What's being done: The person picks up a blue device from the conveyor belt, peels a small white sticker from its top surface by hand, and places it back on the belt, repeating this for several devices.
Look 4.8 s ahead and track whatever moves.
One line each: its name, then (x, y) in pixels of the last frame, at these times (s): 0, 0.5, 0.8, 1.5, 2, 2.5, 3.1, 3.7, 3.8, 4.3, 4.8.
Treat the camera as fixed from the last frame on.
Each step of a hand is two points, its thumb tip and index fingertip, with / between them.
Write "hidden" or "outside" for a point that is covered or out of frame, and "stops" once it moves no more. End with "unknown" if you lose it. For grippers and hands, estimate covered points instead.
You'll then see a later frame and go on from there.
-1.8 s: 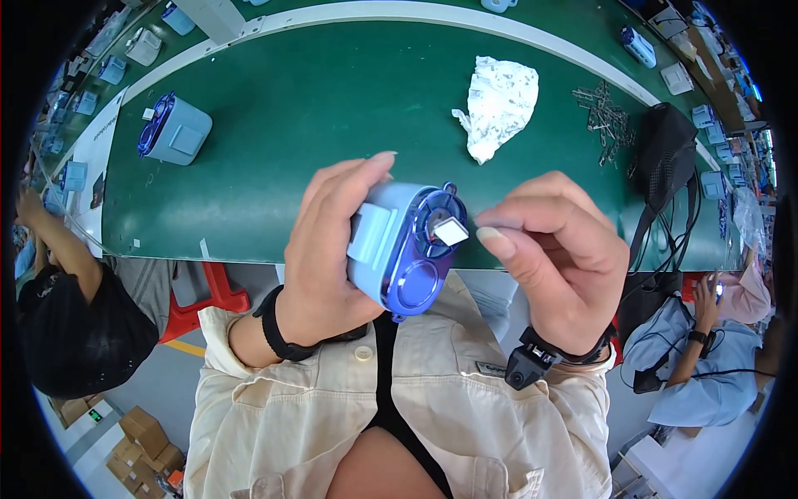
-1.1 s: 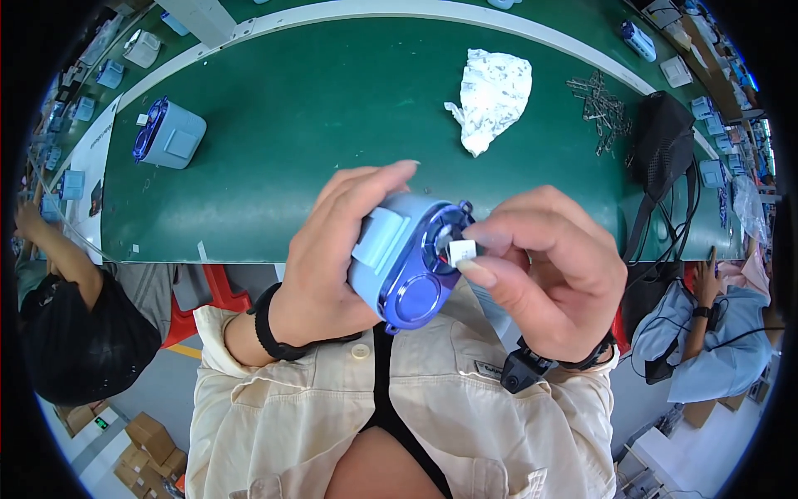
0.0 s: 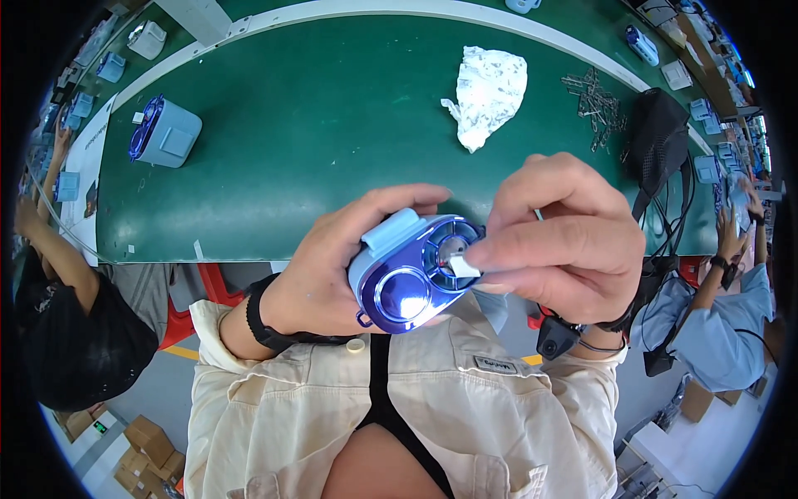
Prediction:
light blue device with purple top: (413, 268) (418, 256) (407, 242) (400, 230) (393, 222) (391, 234) (410, 136) outside stops
light blue device with purple top: hidden hidden hidden hidden hidden hidden outside outside outside (325, 172) (381, 230)
left hand: (432, 320)/(443, 192) (434, 276)/(423, 174) (422, 247)/(399, 160) (412, 226)/(384, 152) (428, 245)/(383, 151) (419, 253)/(381, 166) (430, 218)/(352, 108) (371, 203)/(290, 106) (371, 204)/(292, 106) (366, 222)/(298, 92) (414, 281)/(373, 119)
right hand: (486, 286)/(484, 247) (468, 241)/(472, 224) (465, 227)/(469, 204) (453, 221)/(455, 185) (451, 236)/(437, 163) (414, 215)/(375, 157) (443, 81)/(400, 72) outside outside (369, 203)/(260, 96) (425, 212)/(413, 188)

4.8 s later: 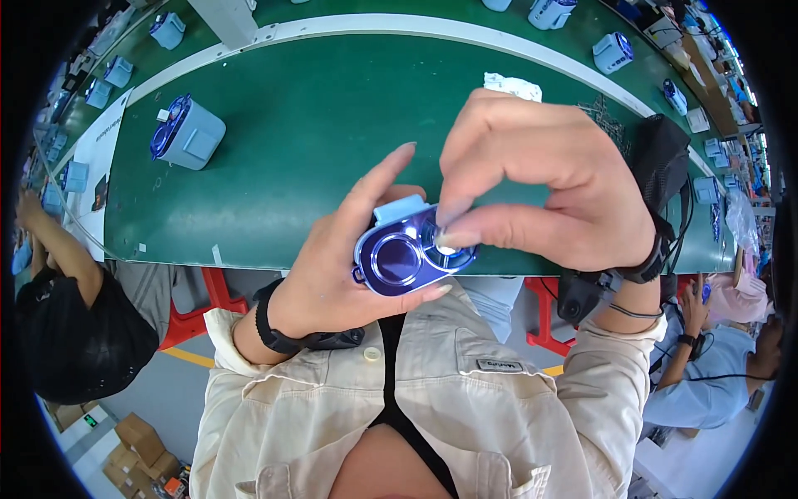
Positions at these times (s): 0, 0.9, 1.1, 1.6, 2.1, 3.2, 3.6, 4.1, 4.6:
light blue device with purple top: (411, 247) (409, 241) (407, 248) (404, 247) (393, 213) outside stops
light blue device with purple top: outside outside outside outside outside outside (341, 190) (413, 244) (410, 242)
left hand: (436, 295)/(407, 141) (428, 247)/(361, 146) (428, 254)/(363, 152) (433, 254)/(380, 153) (429, 240)/(355, 125) (350, 193)/(255, 106) (399, 260)/(323, 111) (434, 246)/(355, 138) (425, 239)/(354, 138)
right hand: (459, 234)/(451, 212) (446, 197)/(411, 171) (441, 218)/(391, 191) (429, 232)/(394, 185) (410, 181)/(373, 155) outside (404, 257)/(343, 133) (445, 247)/(469, 223) (456, 225)/(467, 201)

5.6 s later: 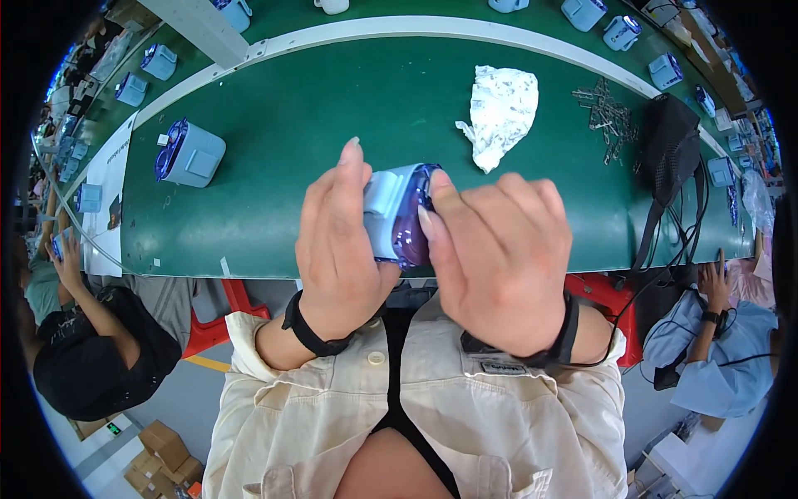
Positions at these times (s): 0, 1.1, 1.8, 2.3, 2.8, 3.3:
light blue device with purple top: (400, 215) (377, 241) outside outside stops
white device with silver top: (332, 4) (332, 4) (332, 4) outside (337, 204) (401, 240)
left hand: (405, 217)/(348, 143) (408, 236)/(322, 151) (395, 227)/(270, 125) (396, 223)/(282, 119) (397, 250)/(312, 118) (431, 240)/(341, 148)
right hand: (449, 221)/(448, 190) (410, 224)/(364, 188) outside outside (392, 235)/(323, 152) (439, 273)/(451, 241)

